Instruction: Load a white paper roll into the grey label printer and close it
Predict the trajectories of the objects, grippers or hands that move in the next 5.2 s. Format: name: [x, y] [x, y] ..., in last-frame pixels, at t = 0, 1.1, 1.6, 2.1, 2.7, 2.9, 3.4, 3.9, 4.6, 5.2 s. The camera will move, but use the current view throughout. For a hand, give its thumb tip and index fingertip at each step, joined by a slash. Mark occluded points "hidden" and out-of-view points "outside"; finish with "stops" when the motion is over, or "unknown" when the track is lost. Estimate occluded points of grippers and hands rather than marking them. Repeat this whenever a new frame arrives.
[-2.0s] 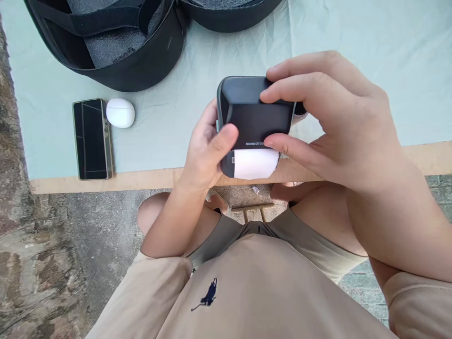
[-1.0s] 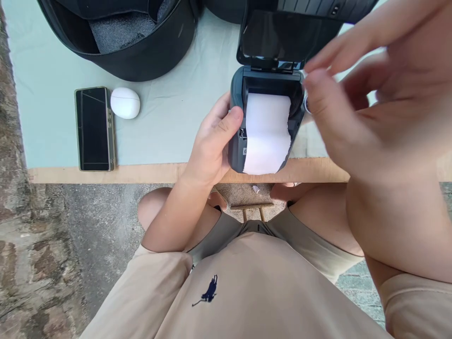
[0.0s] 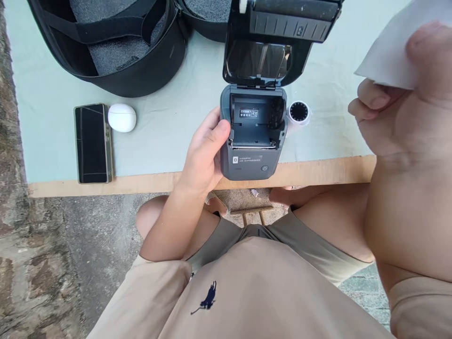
grey label printer: [254, 130] [243, 125] [244, 125] [247, 130] [247, 128] [250, 127] [252, 127] [254, 131] [256, 132] [252, 129]
thin white paper roll with wide black core: [297, 115] [292, 113] [327, 91] [256, 111] [243, 130] [251, 130] [256, 134] [252, 170] [254, 168] [253, 126]
left hand: [228, 115]/[247, 102] [208, 111]/[235, 105] [211, 110]/[235, 106] [222, 113]/[239, 108] [239, 131]/[239, 111] [251, 147]/[242, 111] [252, 162]/[245, 115] [246, 135]/[243, 110] [213, 110]/[242, 117] [227, 116]/[241, 105]

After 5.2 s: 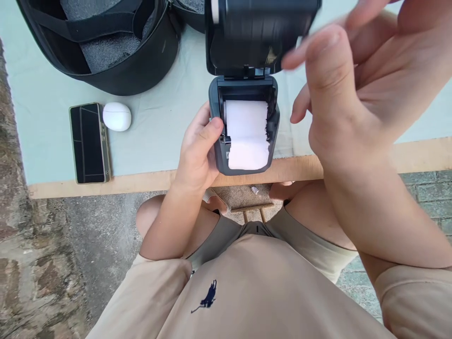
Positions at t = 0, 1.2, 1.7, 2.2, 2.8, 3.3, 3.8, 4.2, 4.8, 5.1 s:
grey label printer: [244, 122] [244, 123] [240, 119] [233, 118] [237, 118] [239, 121] [239, 126] [242, 125] stops
thick white paper roll: [351, 70] [351, 70] [351, 70] [351, 70] [366, 64] [307, 65] [234, 118] [239, 126] [242, 128] [247, 131]
thin white paper roll with wide black core: [246, 121] [353, 61] [298, 104] [282, 111] stops
left hand: [220, 110]/[234, 99] [217, 113]/[233, 99] [212, 110]/[229, 101] [199, 106]/[222, 103] [206, 106]/[224, 106] [210, 111]/[226, 103] [215, 113]/[232, 107] [242, 135]/[235, 109] [246, 152]/[233, 110] [248, 154]/[235, 107]

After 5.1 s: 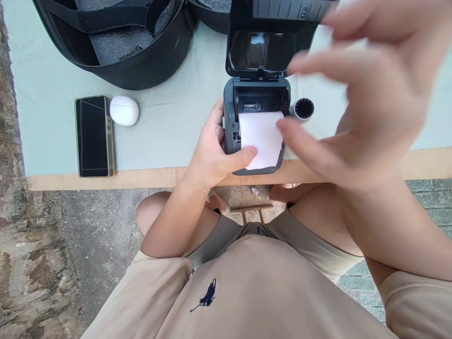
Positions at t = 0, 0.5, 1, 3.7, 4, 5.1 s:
thick white paper roll: [260, 130] [262, 135] [263, 151] hidden [406, 49] hidden
left hand: [258, 153]/[246, 106] [257, 156]/[247, 111] [258, 166]/[249, 98] [224, 103]/[245, 88] stops
right hand: [283, 129]/[286, 76] [295, 120]/[285, 97] [283, 131]/[277, 124] unknown

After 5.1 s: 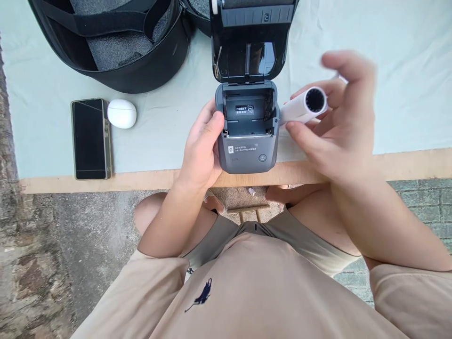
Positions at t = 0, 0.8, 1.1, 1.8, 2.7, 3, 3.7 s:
grey label printer: [247, 125] [249, 126] [249, 126] [254, 126] [253, 128] [253, 128] [259, 123]
thin white paper roll with wide black core: hidden [258, 113] [251, 121] [256, 131] [253, 161] [253, 159] [254, 124]
left hand: [221, 108]/[237, 95] [230, 113]/[237, 97] [230, 114]/[236, 96] [252, 156]/[237, 92] [240, 130]/[235, 101] [215, 109]/[239, 96] [229, 117]/[237, 93]

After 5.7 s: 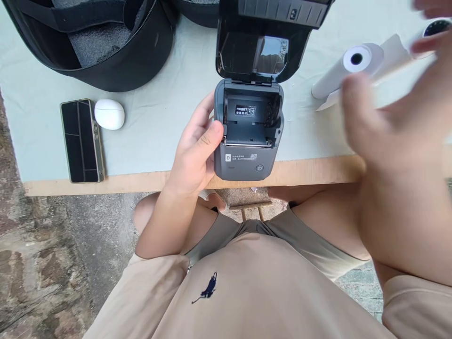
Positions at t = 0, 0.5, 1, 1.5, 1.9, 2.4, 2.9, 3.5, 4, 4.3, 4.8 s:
thick white paper roll: [344, 72] [331, 75] [310, 81] [243, 119] [239, 129] [248, 134] [254, 151] [253, 170] [249, 172] [248, 169] [244, 169]
left hand: [220, 115]/[234, 91] [218, 118]/[231, 88] [218, 117]/[234, 91] [218, 118]/[234, 92] [228, 133]/[233, 97] [242, 159]/[232, 97] [256, 174]/[199, 73] [253, 187]/[212, 73] [229, 129]/[244, 106] [210, 109]/[242, 103] [211, 108]/[227, 87]

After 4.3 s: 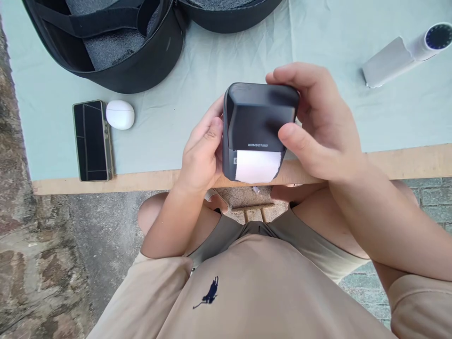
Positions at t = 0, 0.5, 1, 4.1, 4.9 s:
grey label printer: [259, 131] [257, 128] [258, 123] [251, 123] [250, 126]
thick white paper roll: [257, 166] [253, 165] [259, 124] hidden hidden
thin white paper roll with wide black core: [420, 48] [420, 48] hidden [317, 81] [247, 117]
left hand: [220, 108]/[251, 101] [221, 106]/[236, 87] [235, 124]/[241, 91] [236, 116]/[237, 92] [232, 119]/[239, 99]
right hand: [278, 134]/[271, 78] [262, 160]/[261, 87] [321, 62]/[368, 32] [288, 132]/[301, 37] [266, 123]/[260, 122]

